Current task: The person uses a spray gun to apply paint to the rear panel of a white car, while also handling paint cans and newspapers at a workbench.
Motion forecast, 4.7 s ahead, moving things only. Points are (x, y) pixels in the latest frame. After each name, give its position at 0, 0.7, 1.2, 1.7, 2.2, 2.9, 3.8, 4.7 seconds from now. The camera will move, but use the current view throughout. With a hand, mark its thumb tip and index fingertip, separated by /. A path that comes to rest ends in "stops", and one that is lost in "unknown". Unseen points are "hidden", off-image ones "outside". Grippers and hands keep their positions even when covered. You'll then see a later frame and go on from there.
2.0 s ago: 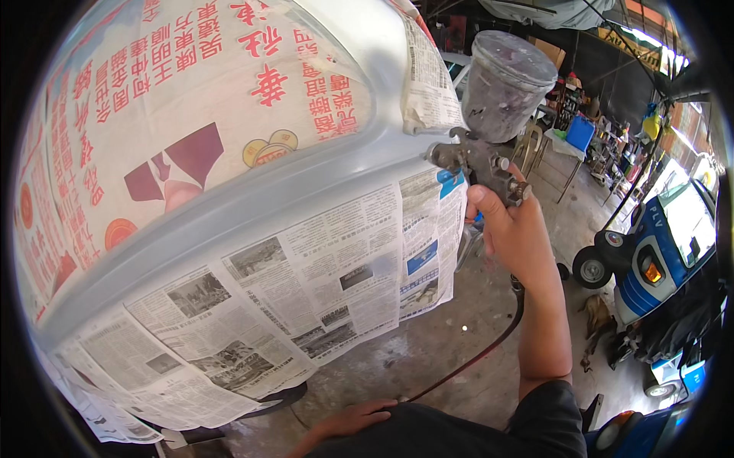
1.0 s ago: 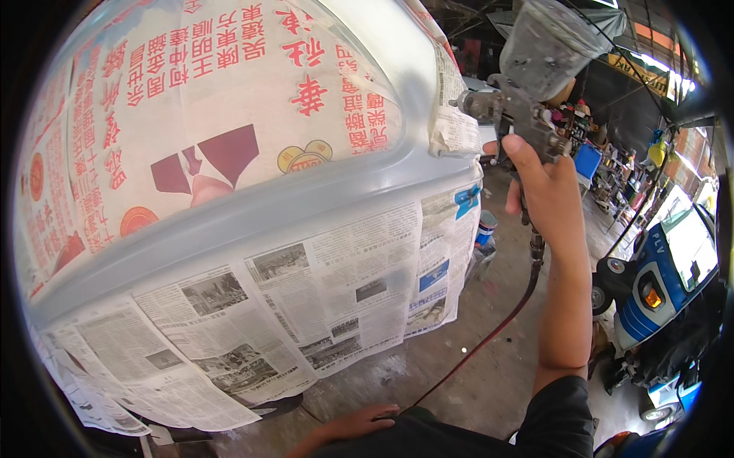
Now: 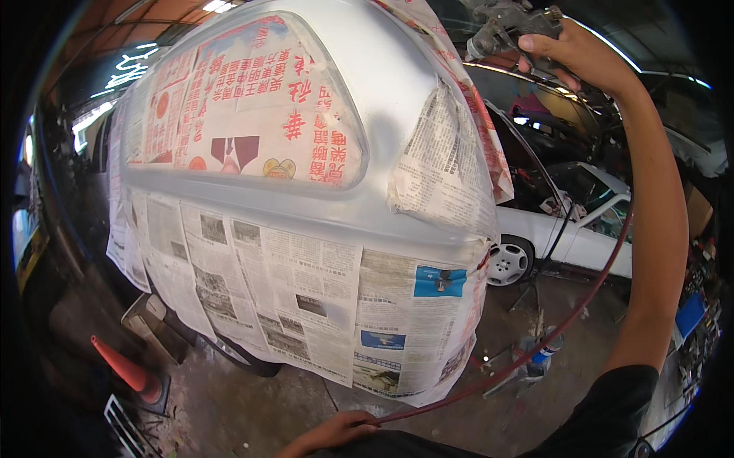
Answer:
metal spray gun with paint cup: (514, 25) outside outside (522, 59) (312, 365) (142, 366) (100, 318) (117, 279)
red air hose: (539, 346) (530, 293) (527, 285) (544, 339) (303, 447) (163, 420) hidden (115, 292)
round gray paint cup lid: hidden hidden hidden hidden (354, 290) (146, 328) (99, 305) (127, 259)
left hand: (373, 429)/(377, 426) (395, 424)/(397, 422) (396, 418)/(398, 418) (387, 430)/(389, 426) (306, 437)/(311, 430) (168, 417)/(174, 414) (80, 305)/(93, 308) (116, 268)/(120, 279)
right hand: (520, 41)/(531, 48) outside/(466, 3) outside (538, 81)/(537, 77) (309, 392)/(306, 380) (138, 381)/(143, 370) (100, 325)/(99, 319) (107, 285)/(116, 281)

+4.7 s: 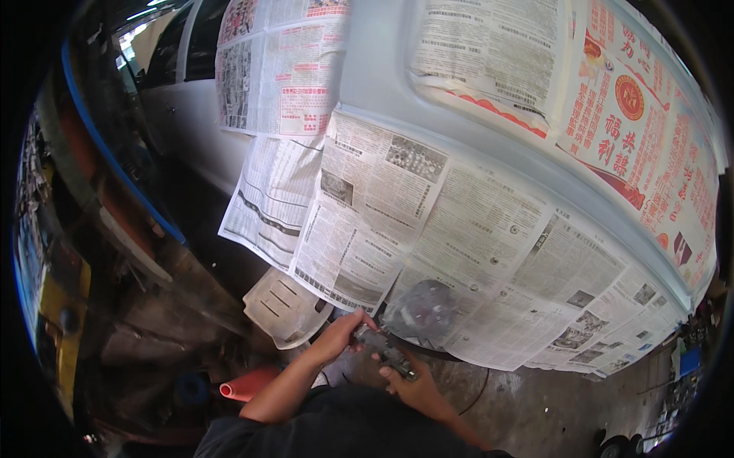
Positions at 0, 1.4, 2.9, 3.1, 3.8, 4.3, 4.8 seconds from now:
metal spray gun with paint cup: (388, 343) (532, 308) (476, 122) (438, 106) (520, 135) (614, 213) (664, 270)
red air hose: (479, 392) (393, 400) (397, 371) (390, 361) (424, 381) (494, 402) (562, 405)
round gray paint cup lid: (430, 307) (611, 303) (498, 47) (459, 33) (540, 64) (650, 160) (697, 236)
left hand: (361, 313)/(375, 332) (374, 408)/(382, 412) (297, 379)/(301, 377) (295, 379)/(299, 377) (309, 379)/(312, 377) (350, 382)/(352, 381) (423, 384)/(423, 381)
right hand: (383, 369)/(387, 348) (516, 323)/(497, 311) (458, 131)/(472, 157) (418, 115)/(437, 139) (502, 138)/(513, 166) (605, 213)/(601, 234) (660, 271)/(649, 286)

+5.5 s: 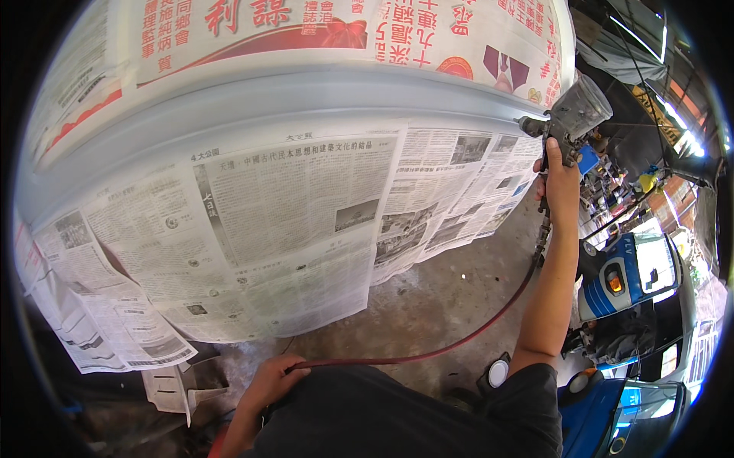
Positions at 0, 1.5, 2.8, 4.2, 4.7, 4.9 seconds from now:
metal spray gun with paint cup: (555, 133) (592, 128) (482, 64) hidden hidden hidden
red air hose: (464, 340) (473, 294) (411, 425) (181, 425) (159, 442) (144, 439)
round gray paint cup lid: (595, 95) (625, 106) outside hidden hidden hidden
left hand: (307, 372)/(305, 367) (346, 365)/(343, 354) (271, 421)/(273, 409) (211, 440)/(213, 433) (203, 439)/(205, 428) (200, 444)/(201, 433)
right hand: (552, 138)/(542, 158) (585, 123)/(585, 130) (482, 64)/(480, 108) unknown

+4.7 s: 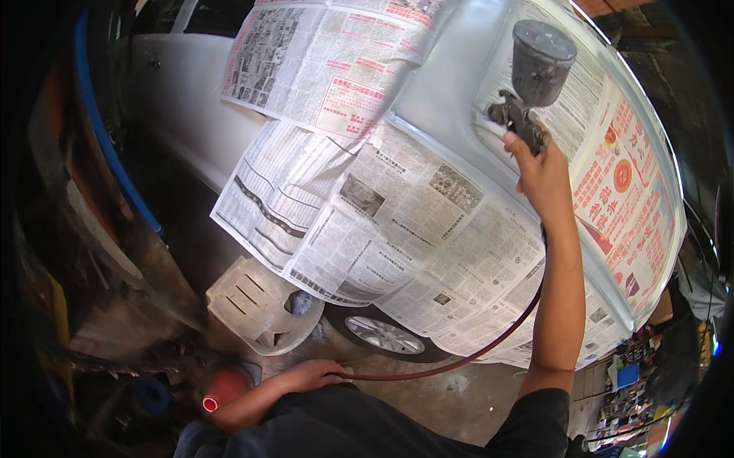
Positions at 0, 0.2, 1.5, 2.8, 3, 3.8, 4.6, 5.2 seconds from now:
metal spray gun with paint cup: (522, 114) (504, 99) (522, 8) outside outside (534, 8) outside (542, 8)
red air hose: (470, 358) (467, 351) (486, 267) (507, 248) (515, 219) (536, 263) (525, 201) (538, 254)
round gray paint cup lid: (545, 40) (519, 22) outside outside outside outside outside outside
left hand: (340, 382)/(345, 374) (341, 384)/(346, 376) (348, 359)/(353, 352) (375, 349)/(382, 340) (391, 338)/(399, 328) (397, 349)/(405, 340) (405, 329)/(413, 322) (405, 348)/(413, 336)
right hand: (507, 136)/(520, 125) (490, 116)/(504, 116) (510, 18)/(525, 39) outside/(520, 21) outside (532, 13)/(551, 42) outside (541, 10)/(559, 39)

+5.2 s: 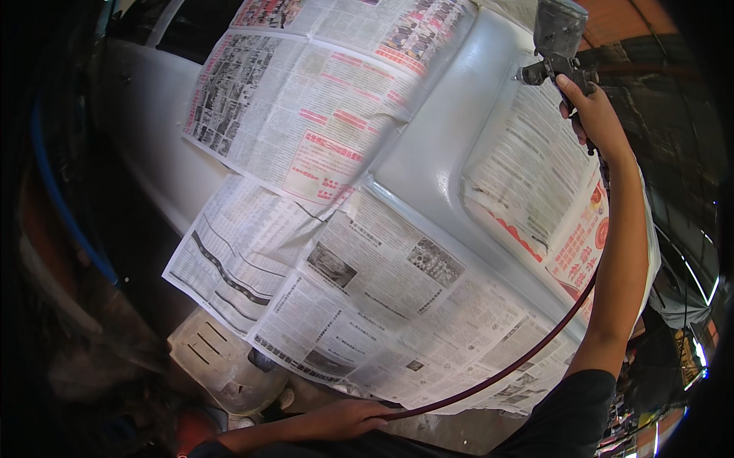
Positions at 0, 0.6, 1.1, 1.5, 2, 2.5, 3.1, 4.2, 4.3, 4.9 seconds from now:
metal spray gun with paint cup: (559, 69) (576, 45) (581, 52) (569, 78) (543, 161) (548, 283) (440, 455) outside outside (546, 452)
red air hose: (530, 354) (528, 303) (529, 305) (532, 345) (508, 411) (478, 444) hidden hidden hidden hidden
round gray paint cup lid: (564, 5) (592, 3) (600, 12) (586, 27) (555, 80) (585, 196) outside outside outside outside
left hand: (385, 426)/(391, 412) (381, 418)/(389, 406) (379, 421)/(387, 409) (380, 431)/(387, 420) (372, 453)/(377, 443) (343, 451)/(347, 445) outside/(425, 441) outside outside (547, 451)/(543, 448)
right hand: (559, 73)/(571, 105) (567, 46)/(573, 66) (568, 52)/(574, 73) (564, 83)/(571, 110) (531, 166)/(537, 180) (539, 306)/(537, 293) outside/(443, 448) outside outside (580, 456)/(579, 457)

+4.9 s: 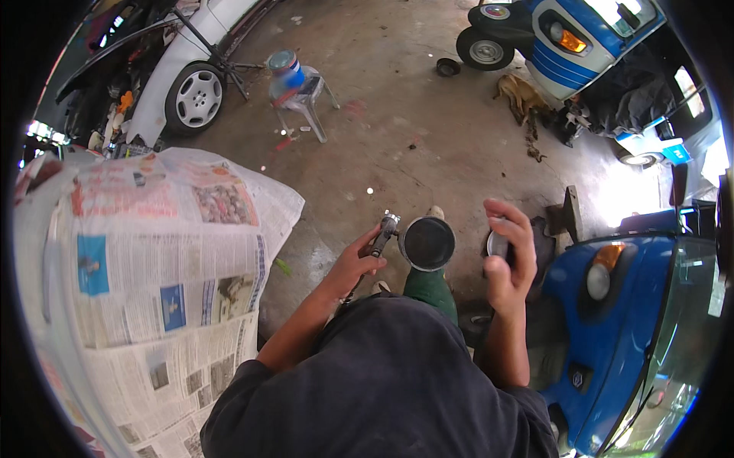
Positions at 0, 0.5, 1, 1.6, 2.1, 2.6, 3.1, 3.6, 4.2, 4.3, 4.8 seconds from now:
metal spray gun with paint cup: (392, 235) (397, 127) (321, 72) (293, 78) (320, 83) (351, 124) (358, 167) (420, 287) (387, 400) (374, 421) (330, 450)
red air hose: hidden hidden (284, 277) (312, 202) (340, 198) (372, 209) (331, 260) (343, 330) (302, 378) (292, 388) (279, 406)
round gray paint cup lid: (498, 245) (421, 107) (350, 45) (287, 56) (295, 60) (316, 125) (341, 184) (407, 319) (374, 423) (359, 445) outside
left hand: (383, 260)/(380, 228) (406, 153)/(386, 138) (340, 74)/(309, 76) (312, 64)/(288, 91) (344, 67)/(321, 83) outside (398, 14)/(390, 18) (635, 262)/(549, 259) outside outside/(360, 449) (333, 450)/(321, 455)
right hand: (478, 262)/(489, 223) (418, 111)/(414, 96) (367, 45)/(355, 49) (324, 93)/(298, 79) (347, 90)/(331, 98) (367, 110)/(351, 126) (372, 143)/(353, 167) (420, 253)/(410, 289) (392, 375)/(384, 397) (381, 403)/(372, 419) (342, 435)/(335, 439)

